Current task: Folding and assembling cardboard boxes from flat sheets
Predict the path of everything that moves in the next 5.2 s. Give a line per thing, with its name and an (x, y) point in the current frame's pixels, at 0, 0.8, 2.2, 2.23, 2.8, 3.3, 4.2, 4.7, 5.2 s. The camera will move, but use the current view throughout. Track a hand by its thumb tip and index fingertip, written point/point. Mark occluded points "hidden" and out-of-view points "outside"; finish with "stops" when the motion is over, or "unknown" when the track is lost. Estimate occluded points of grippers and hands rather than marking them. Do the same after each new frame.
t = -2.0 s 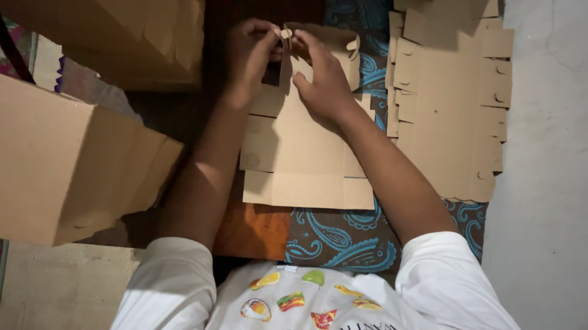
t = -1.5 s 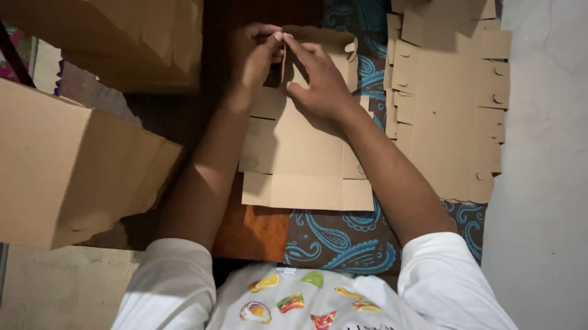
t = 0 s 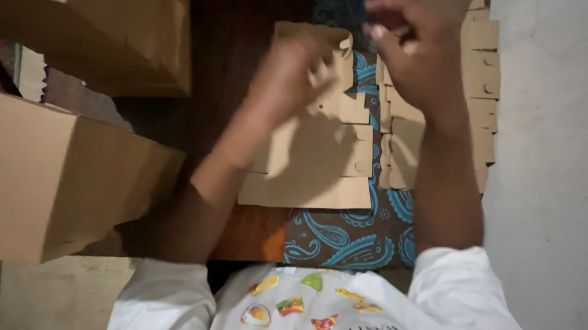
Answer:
brown cardboard folding box with scalloped lid: (311, 119) (307, 118) (321, 121) (321, 120) (320, 121) (320, 121) (325, 120) stops
left hand: (328, 81)/(328, 73) (320, 133)/(329, 101) (347, 135)/(359, 124) (349, 137)/(361, 126) (339, 147)/(362, 120) (339, 149)/(362, 121) (343, 151)/(366, 121) (345, 153)/(365, 125) (349, 160)/(371, 126)
right hand: (370, 34)/(362, 17) (356, 119)/(355, 107) (362, 133)/(362, 126) (363, 133)/(362, 126) (381, 129)/(384, 119) (378, 127)/(382, 105) (367, 121)/(376, 110) (378, 125)/(381, 115) (373, 124)/(381, 115)

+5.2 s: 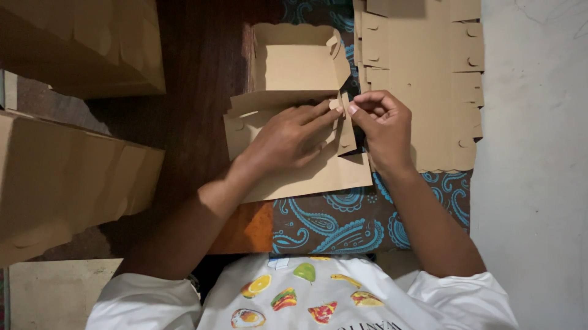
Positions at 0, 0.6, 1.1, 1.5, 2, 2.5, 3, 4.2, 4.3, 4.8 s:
brown cardboard folding box with scalloped lid: (297, 105) (296, 106) (298, 105) (319, 94) (322, 93) (322, 88) stops
left hand: (326, 145)/(344, 108) (325, 144)/(342, 113) (324, 159)/(338, 129) (271, 91)/(255, 76) (280, 114)/(272, 100) (274, 109)/(265, 97) (262, 96)/(262, 81) (269, 91)/(263, 81) (270, 90)/(264, 81) (276, 88)/(270, 81)
right hand: (350, 106)/(357, 97) (338, 110)/(340, 103) (346, 127)/(351, 97) (359, 120)/(359, 81) (287, 128)/(283, 80) (288, 123)/(283, 83) (276, 122)/(273, 78) (287, 107)/(275, 93) (288, 107)/(275, 93) (288, 100)/(280, 85)

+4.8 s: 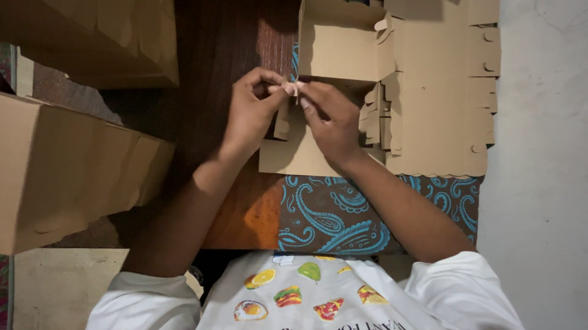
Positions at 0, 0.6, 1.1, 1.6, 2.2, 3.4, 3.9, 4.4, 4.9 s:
brown cardboard folding box with scalloped lid: (336, 85) (335, 84) (335, 83) (335, 83) (335, 84) (336, 84) (339, 77) (342, 71) (343, 67)
left hand: (291, 86)/(285, 79) (291, 87)/(290, 86) (296, 86)/(295, 84) (291, 88)/(293, 83) (295, 87)/(290, 82) (367, 172)/(364, 166) (362, 140)/(354, 150) (361, 123)/(360, 126) (368, 126)/(365, 111)
right hand: (303, 98)/(297, 84) (299, 97)/(296, 84) (299, 96)/(295, 83) (297, 98)/(294, 86) (305, 103)/(302, 76) (380, 128)/(381, 95) (386, 118)/(387, 91) (368, 122)/(375, 102) (374, 116)/(380, 97)

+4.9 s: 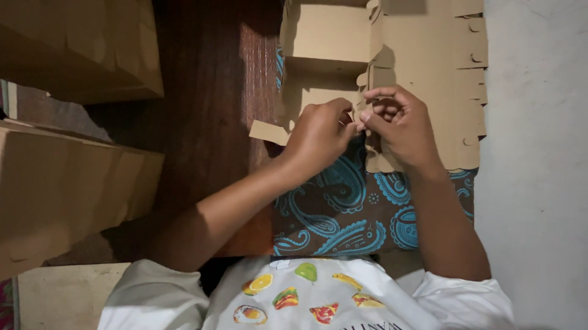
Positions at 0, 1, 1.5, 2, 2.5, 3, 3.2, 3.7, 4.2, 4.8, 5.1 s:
brown cardboard folding box with scalloped lid: (326, 68) (328, 66) (325, 69) (324, 70) (327, 77) (325, 85) (327, 80) (329, 75) (331, 70) (332, 71) (332, 66)
left hand: (355, 126)/(351, 111) (352, 127)/(355, 101) (355, 132)/(358, 118) (295, 114)/(270, 107) (277, 126)/(272, 128) (269, 121)/(269, 122) (266, 121)/(269, 123) (281, 118)/(280, 121) (286, 119)/(283, 121) (290, 122)/(288, 126) (290, 117)/(288, 116)
right hand: (360, 116)/(366, 96) (370, 110)/(372, 99) (361, 116)/(365, 103) (375, 117)/(366, 97) (281, 167)/(282, 146) (276, 162)/(272, 157) (286, 155)/(291, 149) (291, 134)/(291, 103) (293, 124)/(285, 113) (295, 128)/(289, 112) (294, 126)/(289, 105)

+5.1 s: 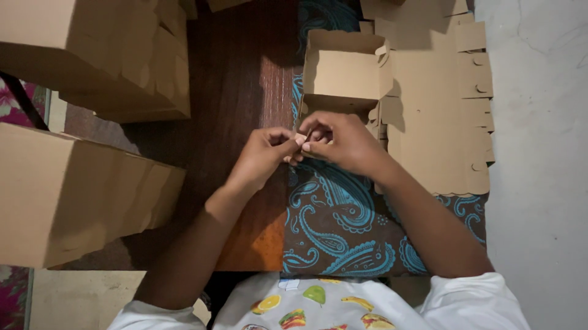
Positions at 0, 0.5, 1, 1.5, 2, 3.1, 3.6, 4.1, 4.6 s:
brown cardboard folding box with scalloped lid: (343, 95) (344, 95) (344, 94) (344, 98) (344, 98) (341, 100) (338, 108) (337, 101) (332, 105)
left hand: (303, 140)/(302, 138) (290, 136)/(288, 137) (298, 139)/(297, 141) (298, 140)/(297, 138) (303, 142)/(299, 141) (301, 148)/(286, 155) (292, 152)/(281, 160) (293, 136)/(279, 147) (296, 135)/(281, 147)
right hand: (306, 148)/(303, 129) (307, 144)/(307, 134) (306, 146)/(306, 135) (305, 150)/(304, 135) (306, 149)/(302, 134) (305, 150)/(297, 147) (378, 67)/(389, 50) (372, 99)/(380, 33) (376, 112)/(378, 54)

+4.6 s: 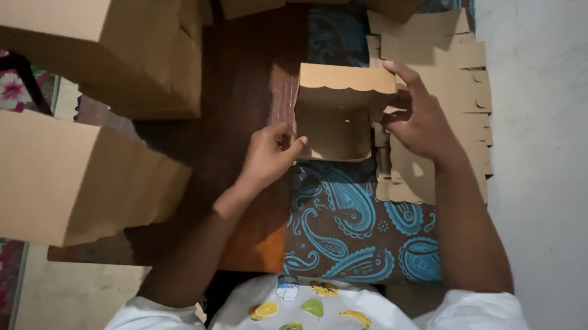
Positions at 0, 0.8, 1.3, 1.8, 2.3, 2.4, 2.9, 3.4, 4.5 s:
brown cardboard folding box with scalloped lid: (340, 112) (341, 129) (342, 131) (333, 125) (337, 128) (337, 129) (332, 126) stops
left hand: (303, 140)/(288, 150) (300, 139)/(291, 144) (296, 135)/(291, 136) (289, 131)/(294, 105) (304, 154)/(301, 104) (301, 153)/(301, 104) (295, 149)/(309, 111) (308, 141)/(310, 116) (305, 135)/(295, 116)
right hand: (381, 120)/(385, 65) (394, 122)/(395, 91) (387, 131)/(381, 113) (376, 135)/(363, 122) (379, 140)/(366, 125) (378, 142)/(366, 128) (372, 147)/(360, 137) (368, 139)/(361, 137) (366, 135)/(369, 120)

